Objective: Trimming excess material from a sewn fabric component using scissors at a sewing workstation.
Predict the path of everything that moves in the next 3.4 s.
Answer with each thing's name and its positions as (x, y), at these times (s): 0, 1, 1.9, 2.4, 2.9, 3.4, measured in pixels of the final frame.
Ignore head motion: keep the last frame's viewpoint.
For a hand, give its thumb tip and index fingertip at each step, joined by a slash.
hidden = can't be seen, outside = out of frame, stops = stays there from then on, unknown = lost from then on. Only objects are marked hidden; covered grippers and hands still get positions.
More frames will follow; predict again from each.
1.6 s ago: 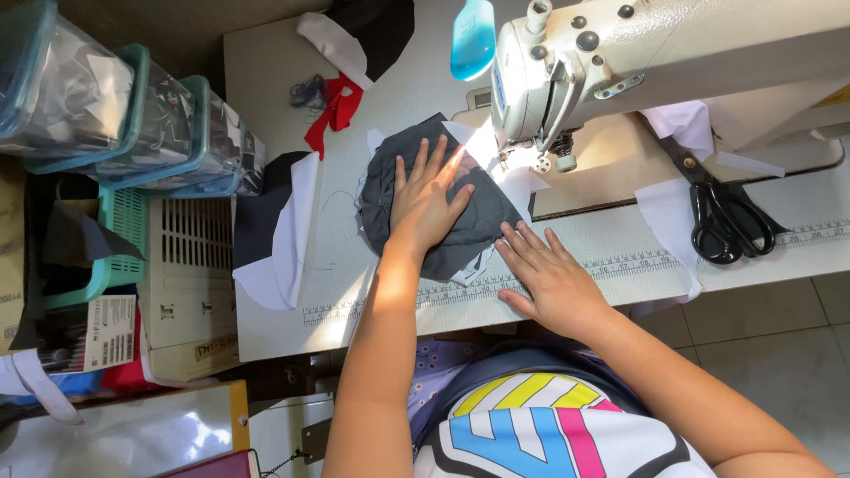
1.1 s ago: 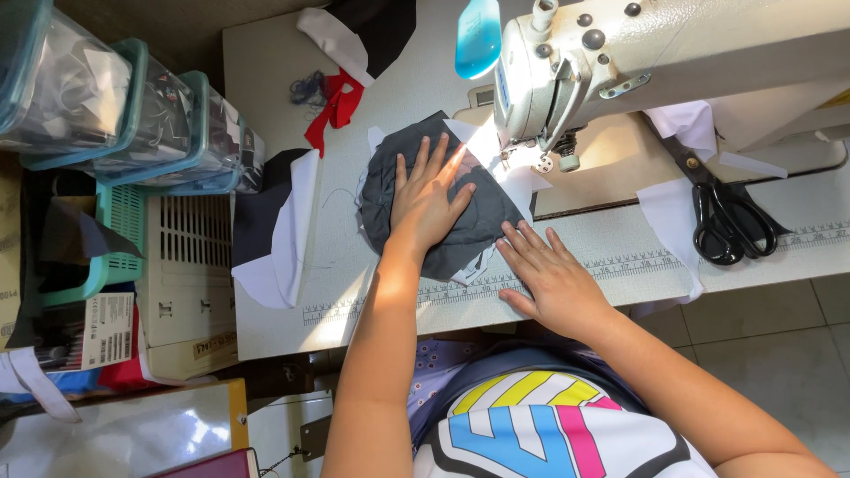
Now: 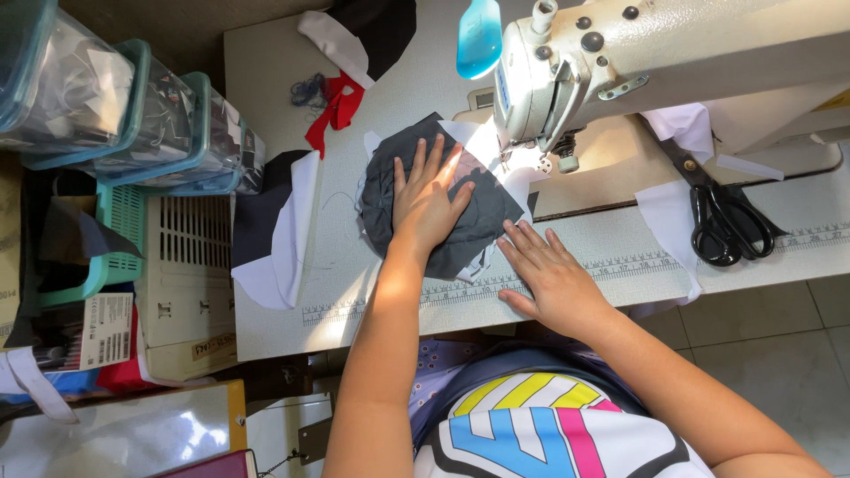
left hand: (473, 183)/(459, 145) (466, 174)/(442, 141) (461, 169)/(433, 139) (455, 169)/(422, 141) (496, 197)/(451, 153) (494, 193)/(451, 153)
right hand: (499, 293)/(499, 244) (514, 279)/(508, 221) (515, 260)/(512, 204) (524, 242)/(527, 196) (545, 215)/(535, 195) (513, 229)/(507, 201)

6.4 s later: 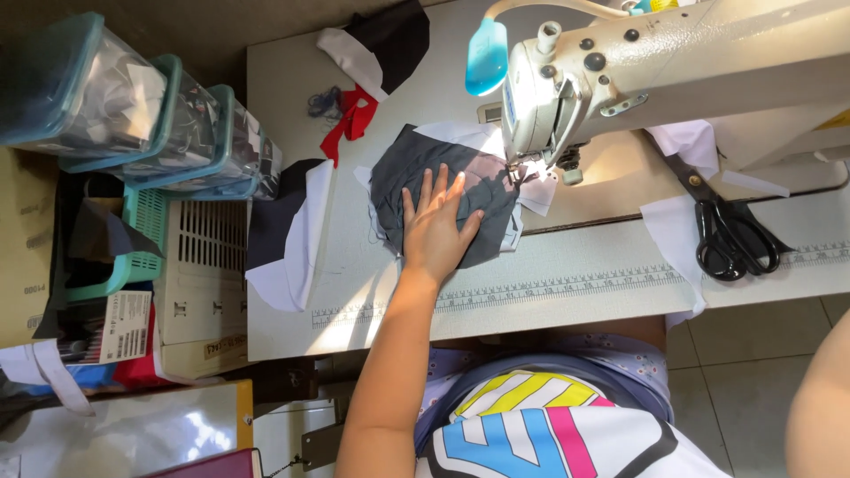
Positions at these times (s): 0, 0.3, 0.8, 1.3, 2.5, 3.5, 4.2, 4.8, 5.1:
dark gray and white sewn fabric piece: (449, 195) (445, 197) (471, 233) (476, 234) (465, 241) (463, 243) (458, 247) (463, 249) (456, 241)
left hand: (479, 213)/(460, 178) (467, 184)/(471, 162) (491, 217)/(482, 180) (498, 226)/(490, 183) (474, 237)/(461, 197) (487, 260)/(471, 216) (484, 275)/(465, 229) (517, 210)/(492, 173) (510, 203)/(489, 173)
right hand: outside/(812, 273) (559, 267)/(545, 250) (534, 221)/(528, 203) (531, 227)/(526, 204) (537, 249)/(523, 220) (537, 249)/(523, 223) (532, 260)/(516, 233) (527, 248)/(520, 212) (509, 251)/(511, 209)

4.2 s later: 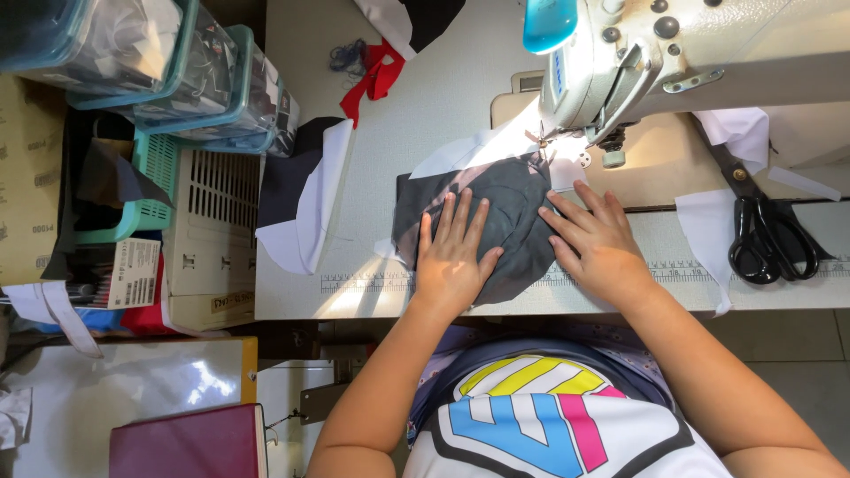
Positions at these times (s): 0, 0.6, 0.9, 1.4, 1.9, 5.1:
dark gray and white sewn fabric piece: (478, 220) (482, 222) (476, 213) (456, 180) (454, 183) (406, 193)
left hand: (502, 251)/(487, 202) (545, 186)/(521, 145) (538, 178)/(518, 144) (516, 159)/(524, 110) (516, 163)/(524, 114) (490, 192)/(492, 160)
right hand: (554, 240)/(540, 211) (550, 227)/(547, 189) (530, 229)/(537, 185) (502, 224)/(521, 183) (514, 227)/(524, 189) outside

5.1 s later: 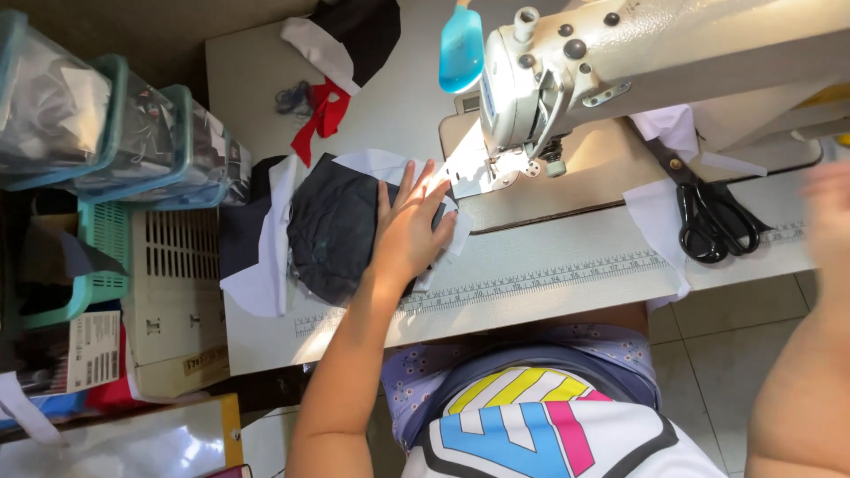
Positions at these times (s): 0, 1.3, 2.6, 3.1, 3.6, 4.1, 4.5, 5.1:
large black-handled scissors: (697, 193) (759, 317) (506, 260) (528, 261) (532, 294) (527, 295) (498, 283) (521, 296)
left hand: (452, 214)/(449, 182) (445, 227)/(422, 196) (455, 227)/(405, 174) (454, 226)/(407, 177) (430, 221)/(426, 228) (428, 196)/(428, 196) (423, 201)/(421, 196) (418, 203)/(416, 197)
right hand: (829, 179)/(809, 176) (778, 369)/(770, 320) (547, 315)/(558, 280) (556, 304)/(557, 284) (581, 321)/(555, 332) (561, 319)/(548, 332) (529, 294)/(516, 319) (555, 327)/(542, 334)

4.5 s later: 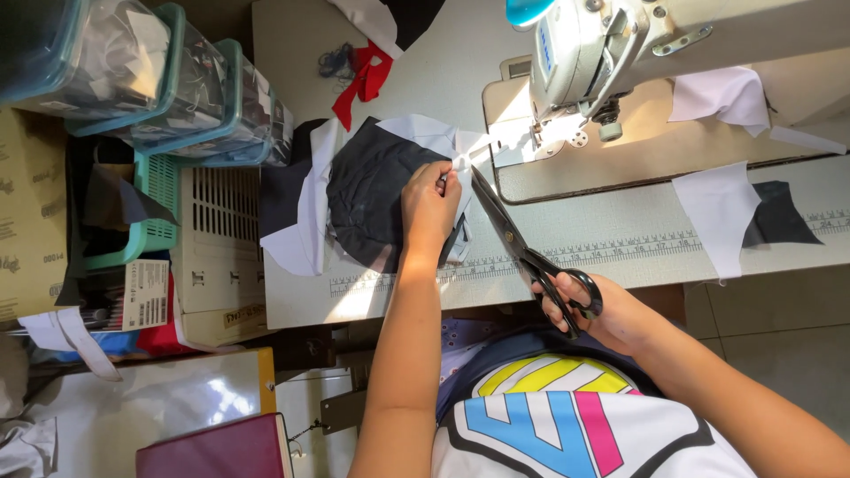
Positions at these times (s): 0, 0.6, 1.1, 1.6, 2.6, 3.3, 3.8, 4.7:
dark gray and white sewn fabric piece: (398, 195) (398, 195) (436, 210) (446, 223) (437, 199) (430, 227) (447, 250) (431, 252)
large black-handled scissors: (529, 256) (553, 269) (619, 281) (566, 253) (636, 251) (599, 329) (555, 292) (551, 298)
left hand: (453, 176)/(451, 171) (449, 177)/(447, 171) (449, 195)/(449, 191) (466, 212)/(467, 203) (471, 206)/(485, 189) (465, 252)/(451, 222) (475, 261)/(452, 230) (462, 262)/(445, 231)
right hand: (559, 273)/(543, 298) (583, 307)/(569, 314) (643, 356)/(646, 303) (601, 321)/(610, 273) (646, 324)/(654, 293) (649, 366)/(621, 375) (572, 329)/(561, 331) (576, 341)/(573, 351)

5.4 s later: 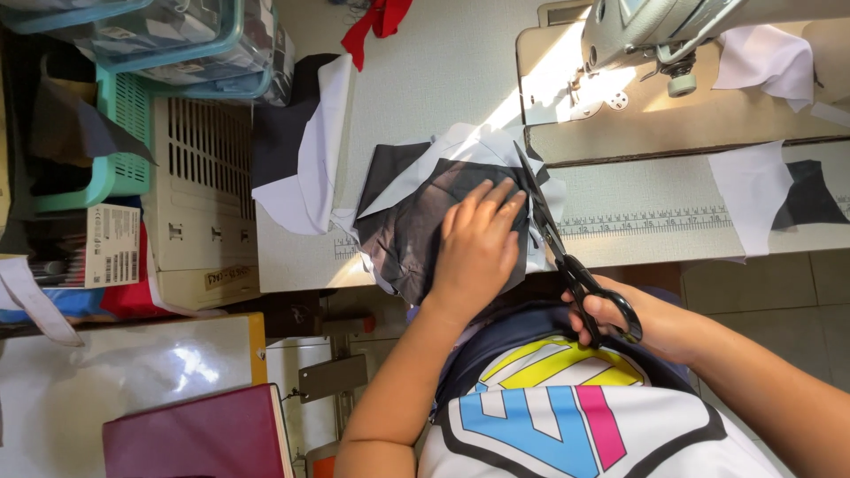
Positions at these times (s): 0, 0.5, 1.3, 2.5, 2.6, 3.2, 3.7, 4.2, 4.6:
dark gray and white sewn fabric piece: (448, 212) (446, 209) (448, 208) (442, 203) (441, 202) (439, 201) (436, 200) (439, 201) (425, 192)
large black-handled scissors: (566, 260) (566, 255) (568, 254) (577, 254) (574, 250) (561, 226) (557, 226) (570, 235) (588, 257)
left hand: (511, 235)/(523, 197) (514, 232)/(529, 206) (507, 224)/(499, 189) (455, 207)/(440, 167) (455, 205)/(440, 166) (453, 205)/(439, 166) (453, 205)/(439, 166) (453, 206)/(441, 168) (430, 197)/(459, 167)
right hand: (585, 301)/(566, 304) (582, 295)/(566, 296) (580, 296)/(573, 299) (590, 292)/(586, 309) (583, 285)/(603, 314) (565, 258)/(591, 284) (551, 259)/(584, 281) (575, 271)/(605, 288) (603, 292)/(612, 314)

